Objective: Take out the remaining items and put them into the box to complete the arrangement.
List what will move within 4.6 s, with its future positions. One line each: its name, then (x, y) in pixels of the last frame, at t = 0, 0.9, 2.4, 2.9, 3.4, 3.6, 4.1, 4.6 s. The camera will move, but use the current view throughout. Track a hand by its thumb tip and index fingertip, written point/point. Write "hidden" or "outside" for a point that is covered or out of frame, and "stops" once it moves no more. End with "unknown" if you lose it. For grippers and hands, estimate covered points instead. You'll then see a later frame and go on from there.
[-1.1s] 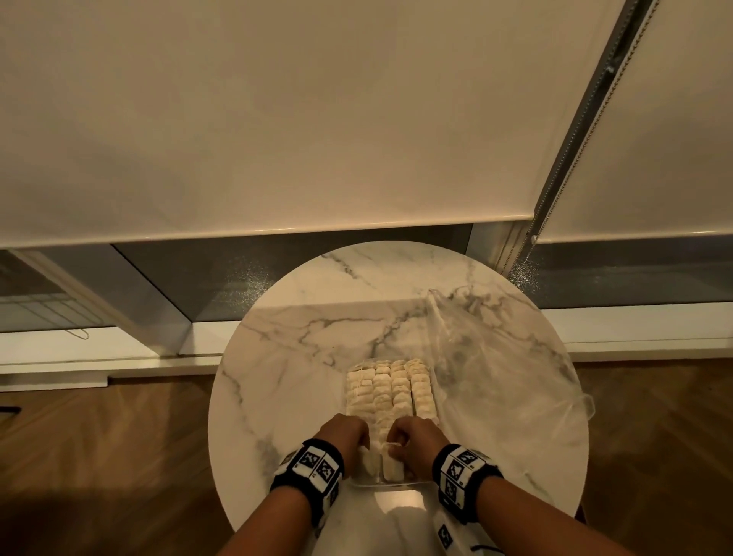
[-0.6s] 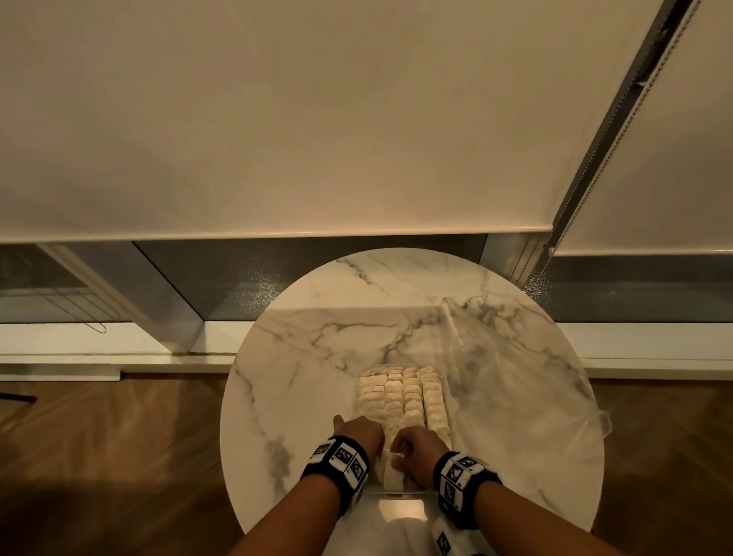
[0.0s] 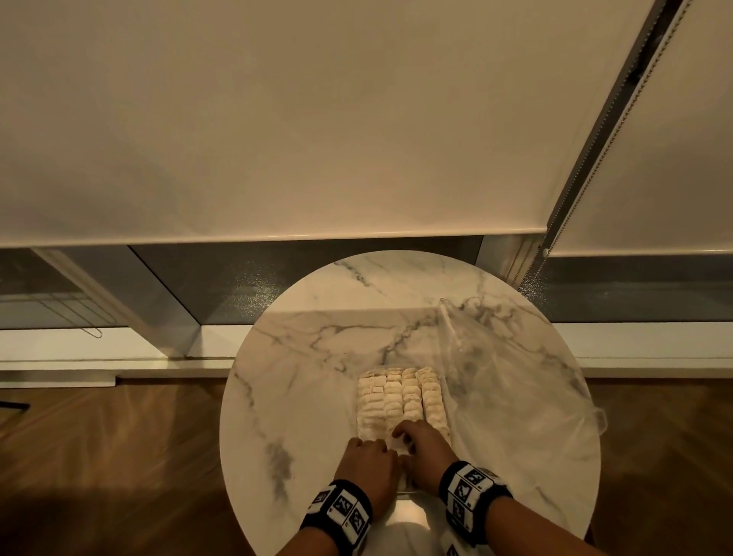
clear plastic bag: (515, 384) (515, 384) (503, 416) (578, 427) (608, 459) (578, 421) (588, 458) (617, 546)
left hand: (396, 463)/(386, 461) (376, 485)/(372, 470) (494, 441)/(485, 395) (637, 489)/(629, 478) (651, 521)/(656, 456) (604, 479)/(608, 467) (673, 506)/(677, 504) (555, 478)/(537, 402)
right hand: (405, 456)/(393, 439) (376, 482)/(375, 485) (607, 470)/(584, 449) unknown

